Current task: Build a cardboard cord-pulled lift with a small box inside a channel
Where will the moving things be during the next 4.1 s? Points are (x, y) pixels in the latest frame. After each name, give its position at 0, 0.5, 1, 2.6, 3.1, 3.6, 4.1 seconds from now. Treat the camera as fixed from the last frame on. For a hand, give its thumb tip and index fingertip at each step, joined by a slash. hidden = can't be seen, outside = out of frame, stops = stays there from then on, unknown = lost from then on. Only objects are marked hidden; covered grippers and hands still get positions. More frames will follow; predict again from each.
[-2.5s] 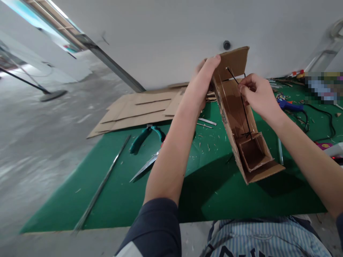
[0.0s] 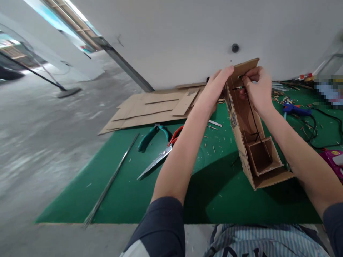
cardboard lift channel: (250, 126) (250, 127) (251, 127) (251, 128) (251, 126) (251, 114) (253, 117)
left hand: (233, 66)/(238, 75) (233, 64)/(239, 75) (233, 63)/(239, 73) (228, 59)/(237, 81) (229, 60)/(236, 72) unknown
right hand: (240, 73)/(244, 73) (239, 84)/(244, 85) (236, 95)/(241, 90) (242, 92)/(239, 85) (242, 86)/(239, 81) (255, 56)/(251, 61) (256, 49)/(253, 65)

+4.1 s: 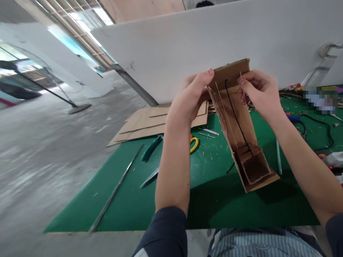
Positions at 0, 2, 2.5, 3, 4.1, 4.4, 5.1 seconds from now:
cardboard lift channel: (240, 126) (239, 126) (239, 126) (235, 114) (231, 116) stops
black lift cord: (237, 118) (238, 117) (238, 117) (235, 110) stops
left hand: (209, 68)/(214, 77) (211, 68)/(205, 87) (208, 67)/(200, 87) (208, 67)/(209, 89) unknown
right hand: (235, 76)/(237, 85) (236, 75)/(247, 67) (235, 73)/(247, 69) (235, 71)/(248, 63) (243, 80)/(255, 73) (244, 79)/(253, 72) (242, 81)/(247, 72)

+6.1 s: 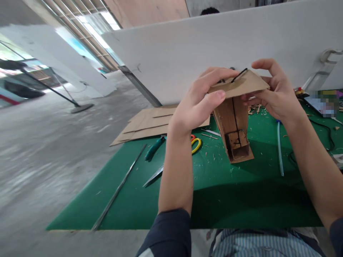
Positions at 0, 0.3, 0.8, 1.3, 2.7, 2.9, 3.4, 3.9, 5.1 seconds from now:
black lift cord: (235, 113) (235, 112) (234, 112) (236, 113) (232, 117) (232, 117) (233, 117) (232, 113) (236, 134)
left hand: (228, 94)/(243, 76) (226, 95)/(242, 77) (231, 91)/(242, 81) (236, 92)/(249, 82) (237, 96)/(244, 85) (236, 98)/(245, 86) (241, 96)/(245, 85) (223, 86)/(234, 73) (219, 83)/(237, 74)
right hand: (247, 91)/(254, 69) (244, 88)/(244, 89) (245, 86)/(245, 91) (244, 82)/(249, 97) (246, 86)/(243, 94) (246, 86)/(240, 88) (247, 88)/(242, 93) (249, 119)/(262, 124) (222, 89)/(219, 100)

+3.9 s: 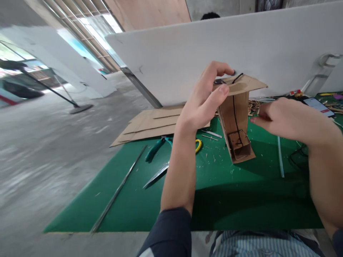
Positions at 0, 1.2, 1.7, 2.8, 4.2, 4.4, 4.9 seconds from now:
black lift cord: (235, 114) (238, 135) (239, 77) (238, 78) (237, 112) (237, 112) (241, 112)
left hand: (228, 88)/(237, 76) (223, 85)/(240, 77) (224, 89)/(240, 79) (216, 93)/(234, 78) (218, 106)/(232, 77) (221, 107)/(233, 80) (227, 96)/(239, 76)
right hand: (251, 120)/(263, 125) (225, 91)/(222, 101) (226, 92)/(218, 91) (224, 91)/(216, 95) (254, 90)/(246, 79) (259, 90)/(248, 80) (257, 91)/(249, 79)

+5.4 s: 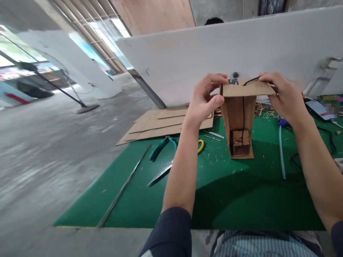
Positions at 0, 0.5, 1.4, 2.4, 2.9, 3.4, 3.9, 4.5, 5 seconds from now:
black lift cord: (244, 114) (245, 114) (245, 114) (241, 112) (241, 113) (242, 112) (241, 111) (242, 110) (246, 75)
left hand: (216, 103)/(227, 84) (221, 107)/(228, 85) (228, 104)/(234, 87) (226, 97)/(230, 83) (218, 99)/(231, 83) (223, 97)/(233, 80) (223, 97)/(232, 78) stops
right hand: (264, 90)/(255, 81) (262, 91)/(255, 82) (265, 92)/(255, 87) (256, 95)/(248, 83) (257, 93)/(247, 84) (255, 90)/(248, 81) (257, 88)/(249, 80) (261, 87)/(252, 76) (231, 104)/(227, 94)

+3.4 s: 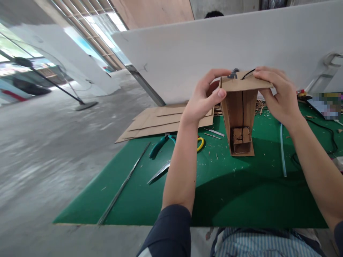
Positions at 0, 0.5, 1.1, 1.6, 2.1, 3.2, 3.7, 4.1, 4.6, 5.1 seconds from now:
cardboard lift channel: (240, 114) (241, 113) (241, 113) (241, 111) (241, 113) (242, 113) (241, 112) (241, 112) (242, 115) (246, 122)
black lift cord: (243, 109) (242, 108) (243, 107) (248, 69) (249, 70) (249, 71) (244, 132) (246, 133) (248, 135) (250, 141)
left hand: (224, 92)/(234, 75) (223, 92)/(233, 73) (223, 90)/(232, 72) (222, 92)/(232, 71) (216, 85)/(233, 70) (228, 68)/(232, 74) unknown
right hand: (257, 86)/(249, 76) (260, 84)/(251, 76) (263, 83)/(254, 71) (232, 101)/(228, 90) (232, 84)/(229, 84) (235, 85)/(227, 86) (236, 87)/(230, 90) (235, 86)/(228, 89) (237, 84)/(229, 87) (234, 84)/(232, 93)

